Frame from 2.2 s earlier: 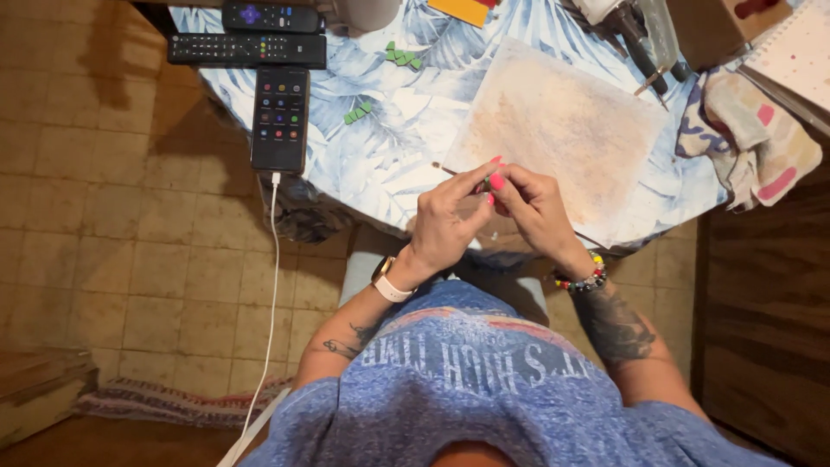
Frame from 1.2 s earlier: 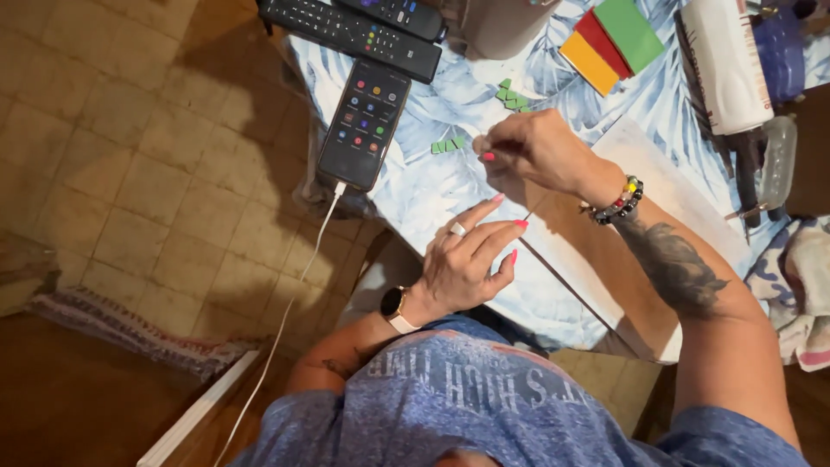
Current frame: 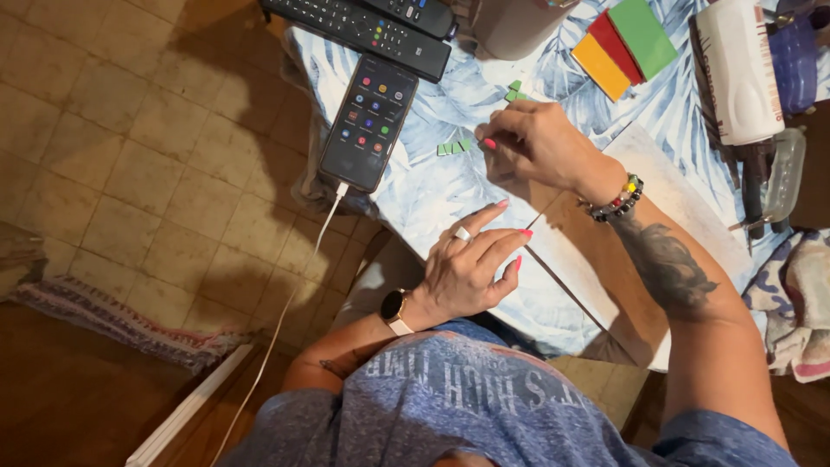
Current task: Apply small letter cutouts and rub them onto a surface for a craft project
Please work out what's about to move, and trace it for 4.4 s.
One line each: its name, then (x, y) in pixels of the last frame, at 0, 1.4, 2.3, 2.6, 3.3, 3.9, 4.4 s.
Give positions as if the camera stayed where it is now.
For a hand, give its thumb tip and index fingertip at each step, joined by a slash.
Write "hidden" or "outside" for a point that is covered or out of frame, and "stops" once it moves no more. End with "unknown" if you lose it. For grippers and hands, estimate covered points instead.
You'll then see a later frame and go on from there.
small green cutout piece: hidden hidden hidden hidden (633, 265) (675, 300) (660, 313)
left hand: (517, 257)/(528, 236) (517, 256)/(527, 235) (516, 257)/(529, 236) (520, 263)/(533, 247) (666, 322)/(696, 309) (673, 319)/(708, 314) (660, 325)/(690, 321)
right hand: (493, 145)/(483, 135) (493, 149)/(492, 129) (522, 83)/(526, 77) (511, 82)/(526, 85) (648, 273)/(679, 245) (694, 286)/(654, 291) (661, 305)/(639, 307)

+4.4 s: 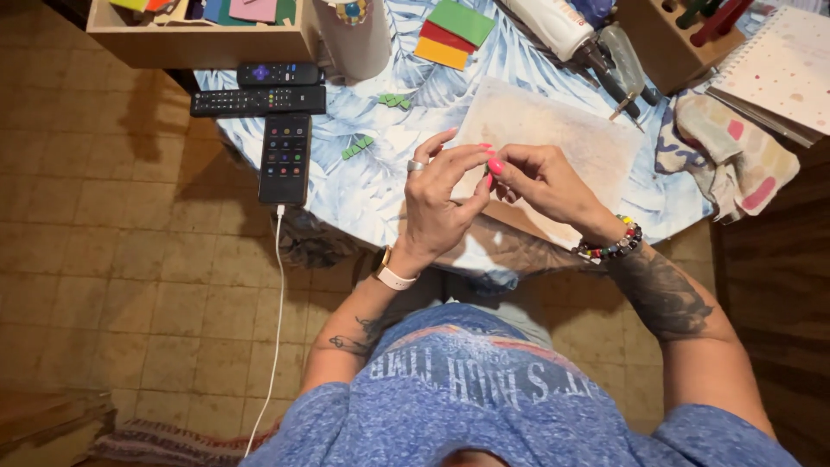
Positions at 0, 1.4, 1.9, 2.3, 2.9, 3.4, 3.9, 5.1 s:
left hand: (491, 177)/(494, 158) (510, 289)/(501, 221) (505, 284)/(496, 222) (507, 287)/(498, 224) (511, 290)/(496, 221) (512, 293)/(495, 217) stops
right hand: (492, 165)/(490, 180) (534, 232)/(537, 227) (513, 216)/(512, 205) (463, 156)/(473, 155) (466, 156)/(477, 162) (510, 201)/(514, 203) (529, 228)/(538, 227) (538, 231)/(539, 232)

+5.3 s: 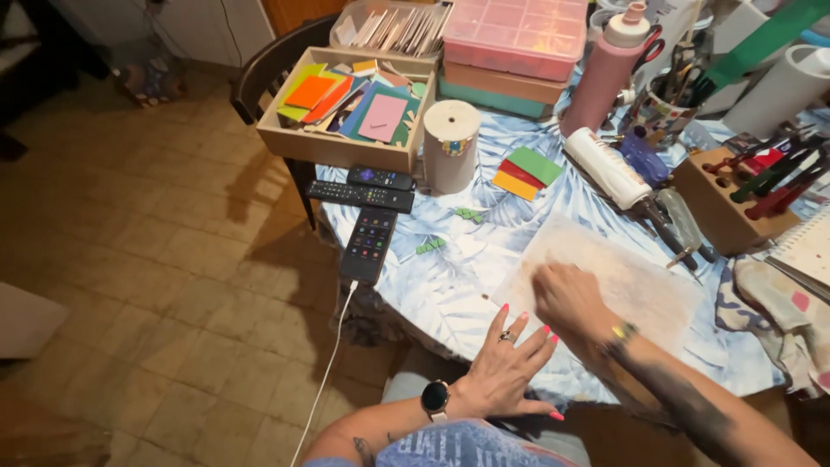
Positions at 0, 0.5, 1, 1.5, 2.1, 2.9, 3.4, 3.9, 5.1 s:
left hand: (556, 411)/(552, 339) (560, 410)/(553, 334) (557, 413)/(552, 331) (560, 409)/(552, 330) (560, 411)/(554, 334) (567, 407)/(553, 331) (544, 295)/(564, 270) (550, 298)/(571, 280) (562, 334)/(560, 306)
right hand: (539, 282)/(548, 288) (567, 326)/(575, 333) (586, 351)/(593, 355) (576, 341)/(578, 334) (566, 322)/(574, 326) (605, 365)/(606, 366) (571, 289)/(561, 300) (569, 284)/(561, 297) (564, 312)/(566, 324)

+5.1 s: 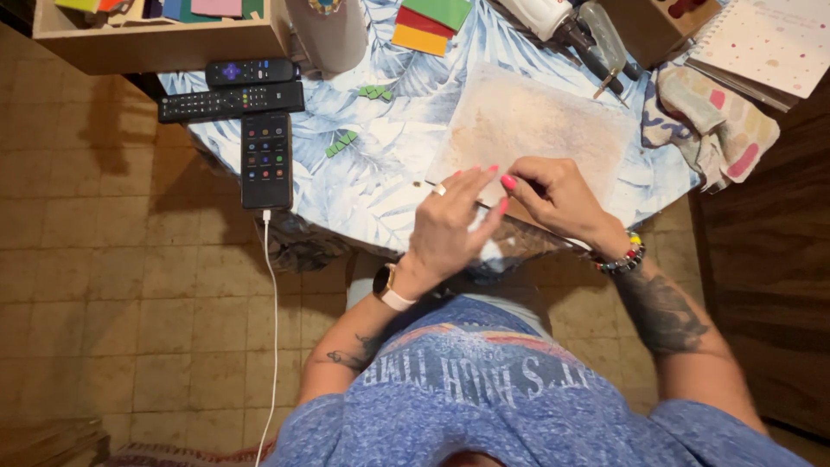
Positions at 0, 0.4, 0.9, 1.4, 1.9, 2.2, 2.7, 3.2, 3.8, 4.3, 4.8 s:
left hand: (506, 204)/(498, 175) (508, 260)/(497, 208) (504, 266)/(496, 208) (507, 266)/(495, 208) (505, 266)/(495, 207) (505, 266)/(493, 206) (503, 267)/(490, 203) (503, 267)/(490, 204) (502, 228)/(486, 183) (476, 205)/(475, 186) (471, 201)/(469, 189)
right hand: (504, 178)/(509, 190) (522, 202)/(529, 199) (522, 205)/(527, 196) (472, 154)/(479, 148) (474, 155)/(482, 148) (515, 205)/(520, 197) (479, 158)/(488, 153) (471, 139)/(480, 135) (529, 186)/(532, 201) (480, 188)/(480, 216) (477, 192)/(472, 215)

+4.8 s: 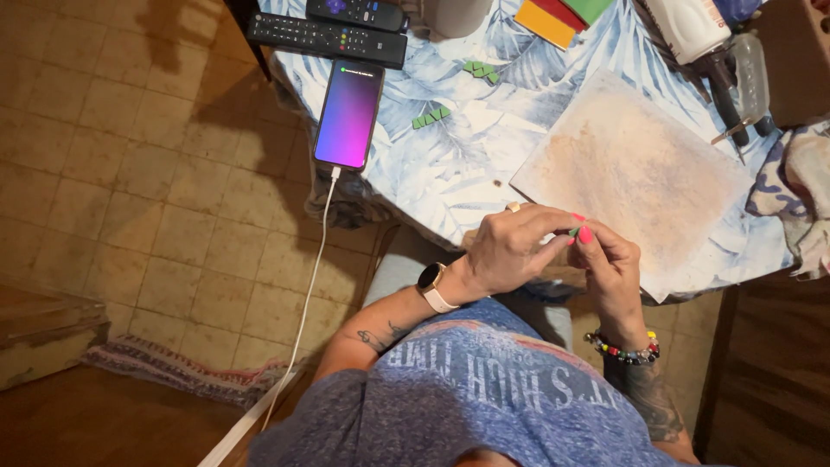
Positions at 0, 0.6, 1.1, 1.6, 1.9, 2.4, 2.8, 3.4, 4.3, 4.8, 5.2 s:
small green cutout piece: (575, 233) (574, 230) (571, 212) (563, 209) hidden hidden hidden hidden hidden hidden (607, 226)
left hand: (575, 235)/(580, 223) (569, 236)/(578, 222) (566, 222)/(576, 204) (560, 219)/(568, 201) (567, 243)/(567, 216) (579, 300)/(585, 237) (575, 305)/(584, 234) (575, 304)/(582, 234) (575, 306)/(583, 233) (581, 305)/(586, 233) (594, 250)/(606, 215)
right hand: (582, 225)/(566, 246) (582, 221)/(569, 245) (587, 204)/(570, 237) (566, 203)/(563, 233) (574, 212)/(570, 232) (591, 209)/(602, 208) (596, 233)/(607, 226) (583, 206)/(595, 202) (596, 227)/(605, 228) (614, 266)/(620, 261) (616, 223)/(604, 244)

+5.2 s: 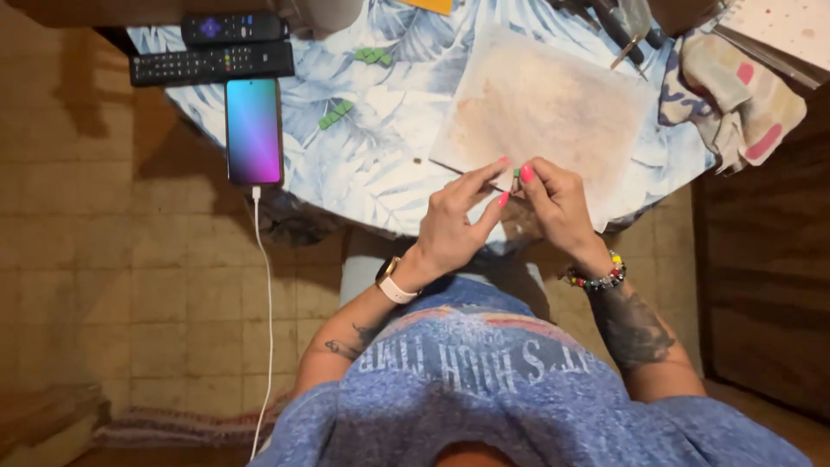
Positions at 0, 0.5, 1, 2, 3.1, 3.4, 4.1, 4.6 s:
small green cutout piece: (516, 174) (510, 177) (510, 178) (506, 189) hidden hidden (498, 186) (491, 181)
left hand: (506, 200)/(507, 163) (509, 193)/(513, 165) (508, 195)/(515, 168) (507, 199)/(507, 179) (504, 243)/(493, 191) (512, 253)/(493, 192) (489, 203)/(498, 173) (481, 192)/(493, 168)
right hand: (522, 169)/(520, 192) (517, 178)/(512, 200) (514, 178)/(510, 200) (505, 183)/(510, 211) (529, 195)/(536, 192) (469, 121)/(483, 126) (503, 184)/(497, 196) (498, 178)/(493, 197)

